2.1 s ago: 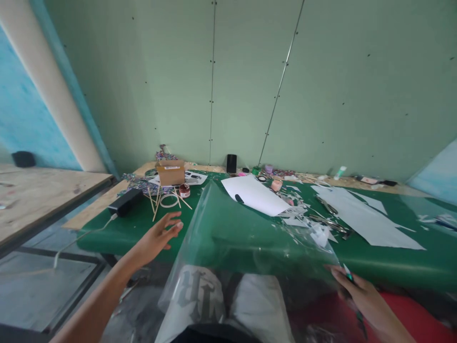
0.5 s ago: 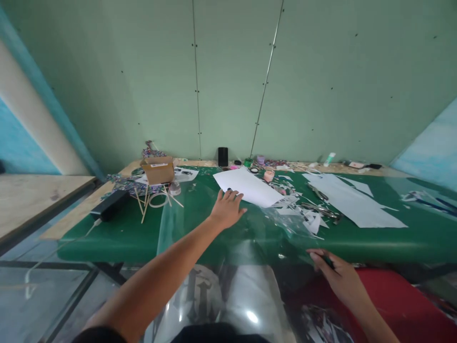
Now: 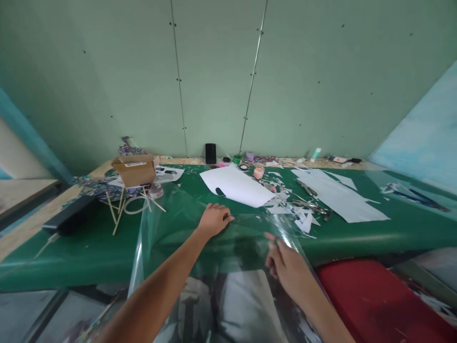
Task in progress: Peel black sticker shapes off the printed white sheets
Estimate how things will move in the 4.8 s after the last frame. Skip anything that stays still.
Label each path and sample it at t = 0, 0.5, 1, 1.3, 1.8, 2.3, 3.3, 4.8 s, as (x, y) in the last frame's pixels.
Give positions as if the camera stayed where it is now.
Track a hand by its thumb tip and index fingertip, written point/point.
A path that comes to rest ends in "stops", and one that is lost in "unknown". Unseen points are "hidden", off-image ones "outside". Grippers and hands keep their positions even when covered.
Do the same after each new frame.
large clear plastic sheet: (218, 267) (216, 278) (215, 281) (208, 282) (201, 282) (187, 274) (118, 184) (98, 204)
small clear plastic piece: hidden hidden hidden hidden hidden hidden (276, 220) (259, 227)
green craft knife: (277, 245) (242, 226) (238, 224) (237, 222) (240, 232) (241, 232) (237, 204) (253, 216)
left hand: (232, 219)/(228, 220) (232, 220)/(230, 221) (230, 220)/(231, 223) (231, 220)/(232, 223) (234, 220)/(231, 222) (246, 217)/(238, 217) (248, 157)/(238, 160) (167, 46)/(157, 72)
right hand: (273, 243)/(264, 240) (242, 226)/(241, 227) (240, 226)/(240, 224) (242, 226)/(240, 224) (240, 236)/(240, 235) (241, 238)/(242, 235) (237, 212)/(237, 210) (248, 209)/(241, 209)

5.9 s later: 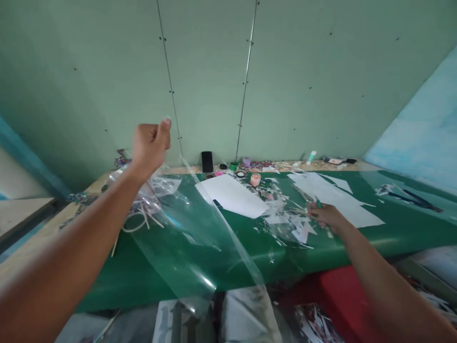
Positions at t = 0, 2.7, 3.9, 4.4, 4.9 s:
large clear plastic sheet: (182, 229) (180, 224) (121, 157) (133, 163) (146, 160)
small clear plastic piece: (300, 221) (273, 204) stops
green craft knife: (318, 205) (198, 216) (229, 210) (247, 225) (276, 207)
left hand: (166, 116)/(160, 147) (181, 199)/(171, 194) (120, 153)/(119, 155) (130, 152)/(128, 154) (190, 191)/(191, 190)
right hand: (307, 206)/(308, 206) (184, 216)/(193, 203) (215, 201)/(213, 205) (231, 218)/(230, 227) (262, 202)/(271, 206)

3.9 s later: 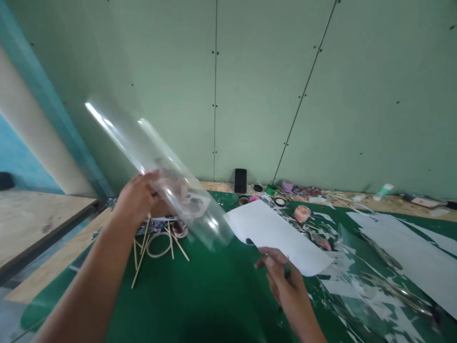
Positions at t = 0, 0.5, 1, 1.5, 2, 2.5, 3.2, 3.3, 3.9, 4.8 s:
large clear plastic sheet: (161, 176) (169, 177) (182, 180) stops
small clear plastic piece: (364, 281) (364, 281) (364, 281) (364, 281) (364, 281) (364, 281) (364, 281) (364, 281) (364, 281) (353, 280)
green craft knife: (287, 272) (312, 301) (350, 270) (329, 284) (308, 324) (289, 247) (276, 230) hidden hidden hidden
white sheet printed with black shapes: (275, 236) (275, 236) (275, 233) (262, 230) (247, 268) (247, 274) (239, 280) (235, 280) (241, 300) (258, 314)
grey paint jar: hidden hidden hidden hidden (281, 245) (280, 245) (277, 228) stops
left hand: (160, 172)/(158, 173) (168, 165)/(166, 167) (228, 222)/(227, 219) (231, 241)/(234, 231) (233, 285)/(240, 267) (231, 294)/(237, 276) (225, 296)/(228, 282) (222, 292)/(223, 282) (250, 302)/(253, 277) outside/(249, 325)
right hand: (268, 255)/(258, 250) (288, 282)/(279, 287) (327, 257)/(336, 262) (308, 272)/(302, 271) (301, 325)/(285, 311) (277, 250)/(287, 239) (272, 230)/(277, 224) (268, 234)/(269, 232) (261, 254)/(261, 248) (339, 278)/(340, 273)

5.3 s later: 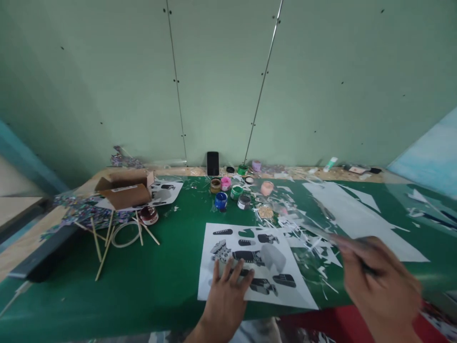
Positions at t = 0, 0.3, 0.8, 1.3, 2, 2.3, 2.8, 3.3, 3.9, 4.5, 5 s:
large clear plastic sheet: (141, 166) (141, 166) (141, 166) (141, 166) (141, 166) (141, 166) (141, 166) (141, 166) (141, 166) (152, 165) (140, 165)
small clear plastic piece: (311, 233) (206, 222) (198, 236) (198, 230) (204, 237) (203, 242) (203, 243) (187, 246) (183, 252) (179, 251) (178, 248)
green craft knife: (366, 262) (305, 258) (249, 254) (244, 257) (266, 256) (257, 249) (262, 251) (217, 249) (220, 255) stops
white sheet printed with black shapes: (250, 263) (259, 269) (250, 261) stops
left hand: (239, 295)/(255, 271) (261, 314)/(258, 276) (149, 220)/(148, 210) (156, 212)/(142, 196) (169, 224)/(172, 217) (199, 255)/(204, 235) (171, 249)/(169, 244) (161, 256)/(160, 245) (162, 215)/(167, 206) (172, 183)/(185, 175) unknown
right hand: (342, 243)/(328, 236) (253, 247)/(238, 246) (246, 249)/(241, 249) (243, 252)/(235, 255) (253, 244)/(251, 246) (246, 242)/(245, 227) (251, 241)/(249, 228) (220, 250)/(212, 238) (224, 253)/(212, 241) stops

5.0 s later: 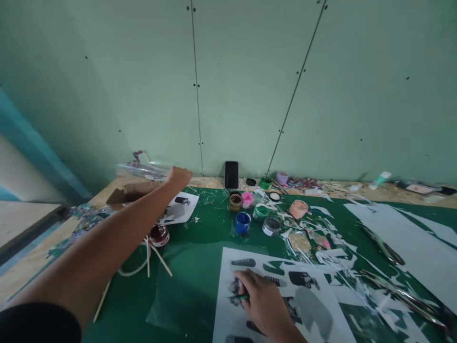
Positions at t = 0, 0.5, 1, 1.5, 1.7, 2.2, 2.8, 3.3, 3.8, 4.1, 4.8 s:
large clear plastic sheet: (154, 175) (145, 173) (149, 174) stops
small clear plastic piece: (193, 286) (193, 281) (194, 287) (191, 297) (188, 299) (188, 298) (184, 298) (178, 287) (187, 275) (185, 274) (183, 277)
green craft knife: (241, 297) (242, 297) (243, 296) (237, 297) (225, 300) (197, 294) (177, 291) (253, 250) (251, 223) (250, 240) (248, 213)
dark red paint jar: (159, 235) (159, 235) (159, 235) (159, 235) (159, 235) (156, 239) (160, 254) stops
bunch of wooden sticks: (117, 265) (117, 265) (117, 265) (117, 265) (105, 270) (101, 262) stops
thin white tape ring: hidden hidden hidden (129, 263) (120, 268) (114, 268) stops
right hand: (249, 292)/(232, 277) (248, 291)/(232, 277) (248, 290)/(233, 277) (249, 297)/(229, 275) (232, 301)/(220, 277) (199, 299)/(194, 276) (176, 294)/(175, 272) (249, 255)/(251, 242) (245, 230)/(256, 216) (251, 243)/(250, 236) (239, 220)/(249, 212)

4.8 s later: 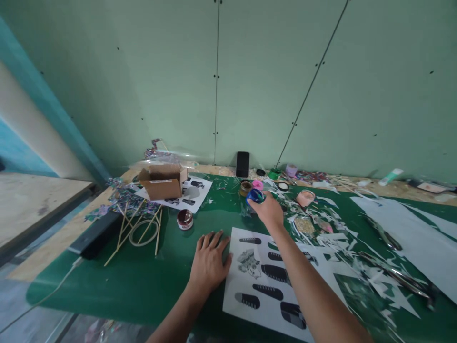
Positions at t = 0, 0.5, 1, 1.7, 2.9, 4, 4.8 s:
small clear plastic piece: (202, 240) (203, 240) (204, 239) (204, 239) (206, 237) (211, 227) (211, 226)
green craft knife: (258, 195) (254, 215) (264, 229) (281, 244) hidden (255, 271) (247, 272)
blue paint jar: (253, 197) (245, 214) stops
black shoe-shaped sticker: (247, 300) (247, 300) (247, 300) (247, 300) (236, 267) (245, 273) (235, 271)
left hand: (228, 254)/(231, 238) (226, 250)/(228, 237) (250, 303)/(254, 288) (234, 283)/(239, 255) (217, 268)/(221, 241) (209, 249)/(223, 235) (209, 239)/(225, 230)
right hand: (250, 200)/(259, 195) (252, 221)/(254, 209) (262, 232)/(264, 224) (271, 239)/(267, 232) (238, 274)/(230, 267) (248, 275)/(237, 271) (242, 274)/(234, 271)

